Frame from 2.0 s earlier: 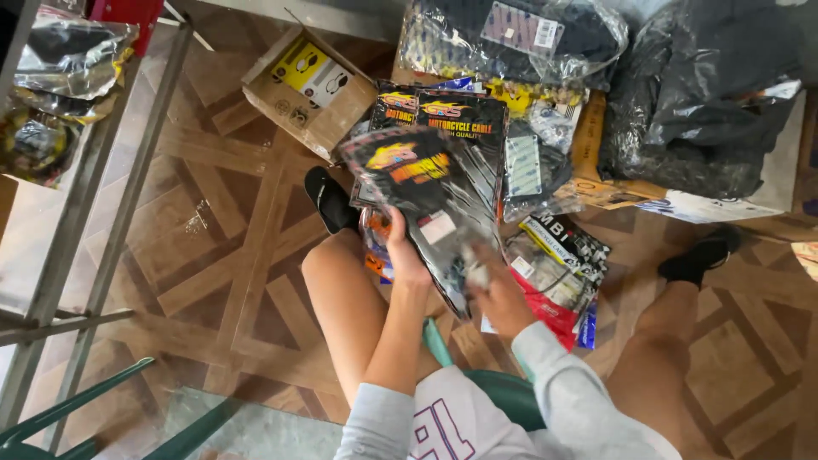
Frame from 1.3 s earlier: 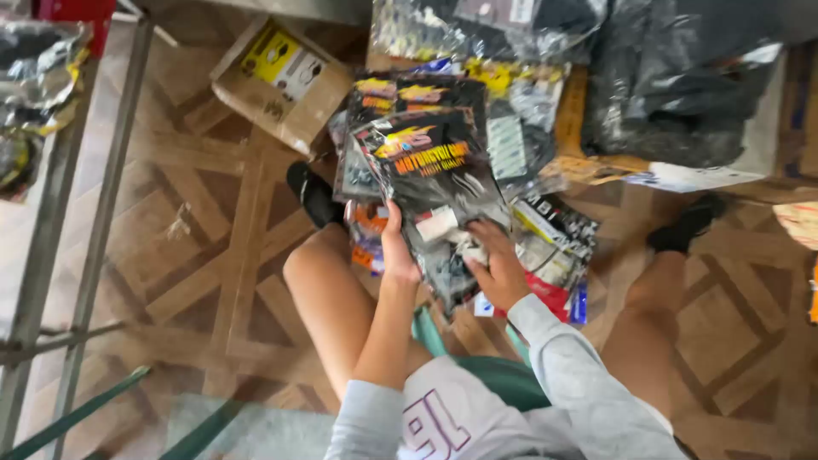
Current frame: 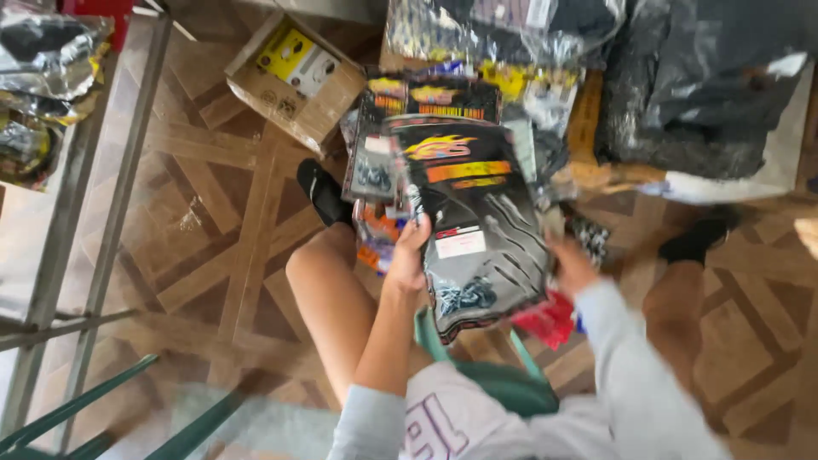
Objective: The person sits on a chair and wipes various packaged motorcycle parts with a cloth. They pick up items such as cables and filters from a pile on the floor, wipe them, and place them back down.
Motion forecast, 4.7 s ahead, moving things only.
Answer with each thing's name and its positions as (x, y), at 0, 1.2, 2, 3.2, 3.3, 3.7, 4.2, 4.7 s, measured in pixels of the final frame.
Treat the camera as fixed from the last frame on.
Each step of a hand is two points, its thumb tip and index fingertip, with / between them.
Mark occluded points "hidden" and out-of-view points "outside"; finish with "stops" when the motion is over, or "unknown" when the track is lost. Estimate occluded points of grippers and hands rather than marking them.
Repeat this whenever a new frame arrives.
grey wiping cloth: (552, 227) (442, 244) (423, 237) (479, 319) (481, 318) (499, 321) (544, 287) (490, 283)
black cable packet with flame logo: (473, 224) (468, 232) (420, 207) (443, 156) stops
black and red MBI cable packet: (562, 284) (562, 284) (562, 284) (562, 284) (562, 284) (556, 246) (548, 255) (529, 227)
left hand: (423, 218)/(429, 216) (427, 211)/(450, 223) (397, 213)/(417, 210) (460, 138)/(443, 94) (457, 150)/(444, 105) (420, 261)/(423, 240) (430, 291)/(434, 272) (494, 248)/(478, 235)
right hand: (547, 229)/(534, 236) (431, 256)/(445, 217) (419, 259)/(420, 230) (484, 299)/(483, 308) (485, 297)/(484, 306) (509, 288)/(519, 301) (540, 284)/(539, 291) (491, 303)/(503, 277)

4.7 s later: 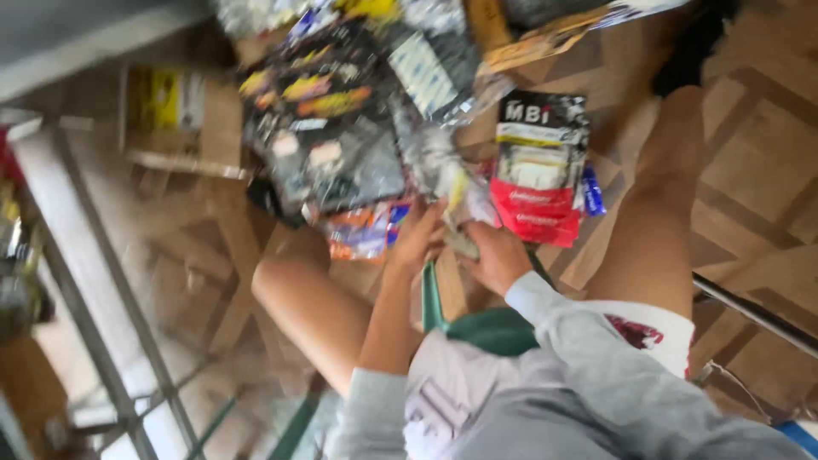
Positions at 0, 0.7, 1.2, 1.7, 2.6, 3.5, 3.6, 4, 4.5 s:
grey wiping cloth: (458, 239) (360, 263) (414, 224) (459, 192) (466, 270) (454, 247) (465, 269) (490, 257) (508, 243)
black and red MBI cable packet: (445, 179) (430, 208) (370, 201) (391, 219) (411, 212) (341, 183) (336, 176) (324, 114) (324, 114)
left hand: (441, 206)/(428, 196) (431, 267)/(425, 242) (358, 227)/(362, 222) (355, 246)/(388, 222) (384, 243)/(389, 245) (372, 248)/(366, 229) (356, 245)/(345, 215) (306, 186)/(277, 181) (390, 259)/(389, 246)
right hand: (467, 259)/(468, 227) (379, 283)/(358, 259) (427, 239)/(421, 213) (441, 192)/(447, 174) (462, 291)/(452, 260) (423, 213)/(433, 206) (440, 235)/(449, 235) (469, 241)/(482, 236) (513, 219)/(509, 227)

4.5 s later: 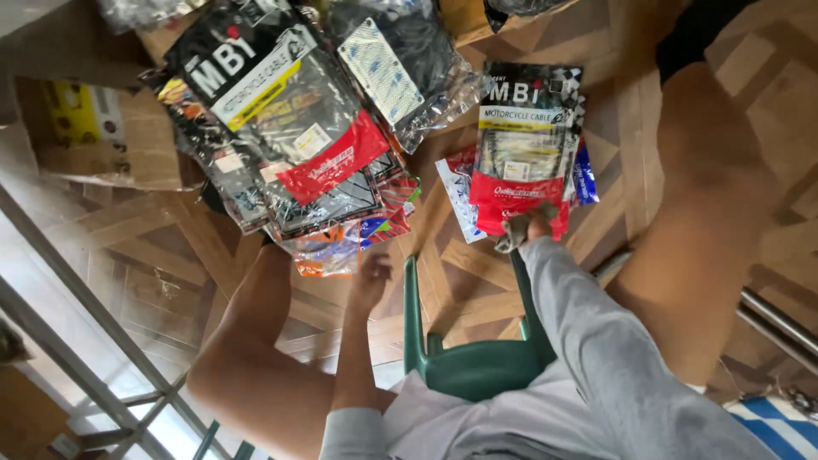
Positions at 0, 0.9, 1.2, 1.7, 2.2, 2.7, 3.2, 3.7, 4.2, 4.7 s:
grey wiping cloth: (518, 230) (499, 214) (427, 364) (410, 319) (351, 320) (434, 154) (367, 324) (320, 290) (335, 372) (350, 353)
black and red MBI cable packet: (524, 141) (498, 184) (399, 248) (389, 255) (409, 232) (447, 271) (380, 199) (401, 249) (356, 244) (371, 269)
left hand: (387, 265)/(385, 249) (381, 255)/(386, 242) (358, 237)/(375, 225) (368, 290)/(358, 259) (405, 292)/(397, 255) (415, 327)/(405, 277) (325, 265)/(341, 242) (368, 325)/(352, 269) (275, 290)/(318, 267) (299, 297)/(340, 310)
right hand: (523, 205)/(518, 211) (472, 230)/(505, 212) (435, 364)/(408, 347) (420, 350)/(415, 301) (384, 343)/(353, 328) (434, 189)/(429, 161) (395, 340)/(369, 330) (342, 317)/(323, 295) (350, 403)/(333, 373) (366, 378)/(348, 354)

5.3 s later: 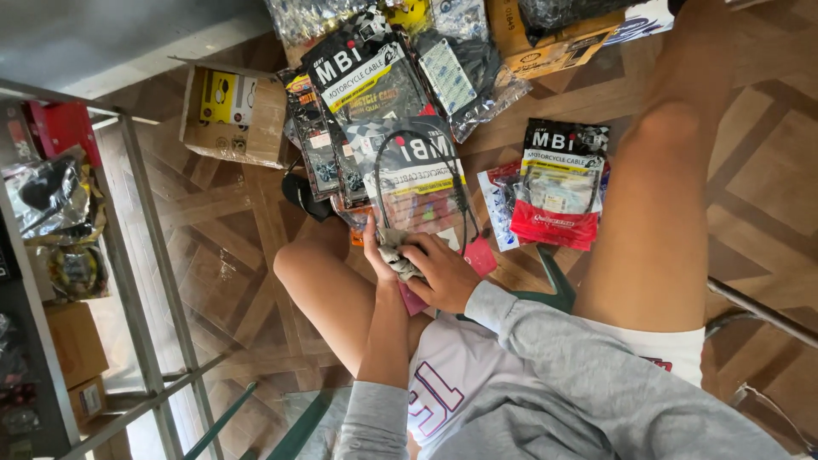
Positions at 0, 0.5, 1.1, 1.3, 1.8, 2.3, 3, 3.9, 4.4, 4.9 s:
grey wiping cloth: (399, 254) (399, 250) (450, 165) (437, 187) (414, 219) (403, 204) (496, 201) (433, 219) (400, 208) (468, 172)
black and red MBI cable packet: (419, 204) (417, 201) (407, 192) (361, 179) (344, 181) (458, 207) (422, 181) (423, 201) (460, 211) (430, 201)
left hand: (356, 211)/(382, 226) (365, 213)/(386, 219) (394, 224)/(371, 189) (355, 213)/(331, 194) (336, 203)/(328, 193) (437, 241)/(436, 221) (396, 235)/(386, 213) (413, 221)/(411, 213) (437, 244)/(440, 239) (430, 227)/(425, 213)
right hand: (409, 279)/(399, 254) (409, 273)/(398, 249) (449, 184)/(446, 157) (433, 215)/(434, 193) (407, 242)/(413, 210) (415, 228)/(404, 203) (512, 170)/(499, 169) (433, 229)/(433, 216) (417, 227)/(403, 212) (462, 175)/(464, 165)

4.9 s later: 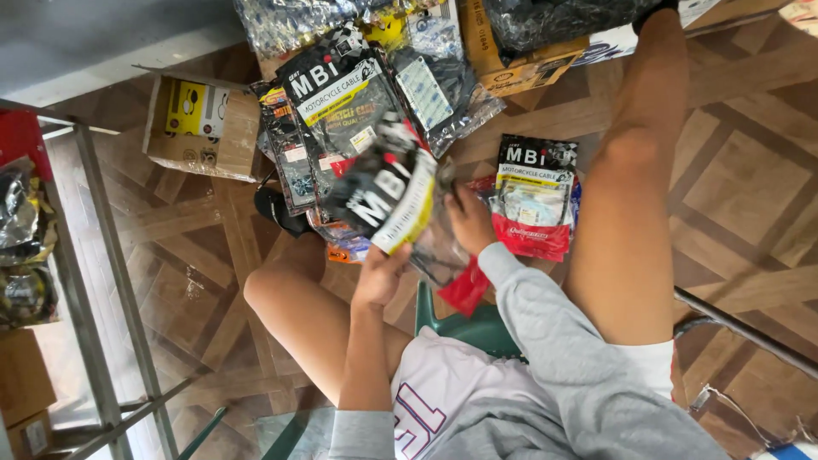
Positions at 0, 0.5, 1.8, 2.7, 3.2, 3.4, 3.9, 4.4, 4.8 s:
grey wiping cloth: (449, 192) (384, 238) (432, 215) (432, 223) (444, 230) (462, 247) (464, 254) (480, 280) (491, 229)
black and red MBI cable packet: (412, 220) (368, 193) (421, 237) (419, 238) (381, 232) (345, 155) (367, 127) stops
left hand: (412, 246)/(407, 232) (358, 224)/(358, 218) (424, 242)/(418, 235) (422, 241)/(416, 236) (373, 231)/(367, 219) (299, 184)/(292, 174) (372, 241)/(376, 223) (379, 224)/(381, 203) (380, 221)/(381, 203)
right hand: (443, 195)/(444, 185) (391, 251)/(385, 221) (429, 225)/(433, 215) (422, 226)/(427, 216) (441, 240)/(443, 224) (459, 255)/(460, 246) (461, 264)/(465, 255) (476, 281)/(481, 273) (501, 235)/(489, 223)

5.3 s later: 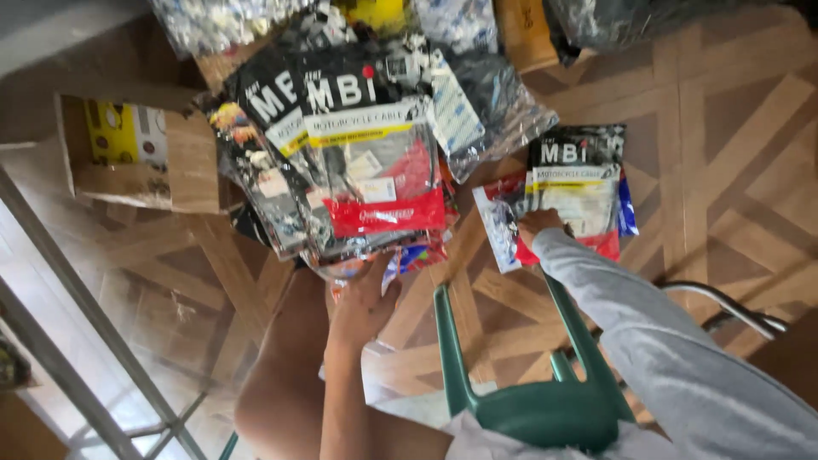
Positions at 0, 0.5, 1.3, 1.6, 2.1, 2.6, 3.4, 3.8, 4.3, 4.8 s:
grey wiping cloth: (516, 222) (491, 297) (534, 290) (536, 255) (526, 266) (463, 370) (395, 308) (386, 341) (483, 218) (430, 229)
black and red MBI cable packet: (573, 194) (501, 273) (487, 232) (491, 220) (490, 240) (400, 338) (483, 365) (506, 411) (472, 388) (458, 382)
left hand: (395, 289)/(394, 257) (395, 270)/(392, 250) (398, 299)/(397, 272) (391, 305)/(390, 276) (396, 305)/(393, 276) (424, 307)/(408, 279) (442, 334)/(441, 311) (454, 352)/(450, 324) (453, 343)/(447, 318) (445, 337)/(434, 307)
right hand: (528, 227)/(531, 235) (498, 299)/(495, 290) (525, 274)/(535, 274) (536, 237)/(546, 228) (514, 245)/(529, 261) (446, 356)/(458, 338) (400, 322)/(400, 298) (400, 359)/(408, 340) (460, 219)/(479, 192) (435, 244)/(445, 234)

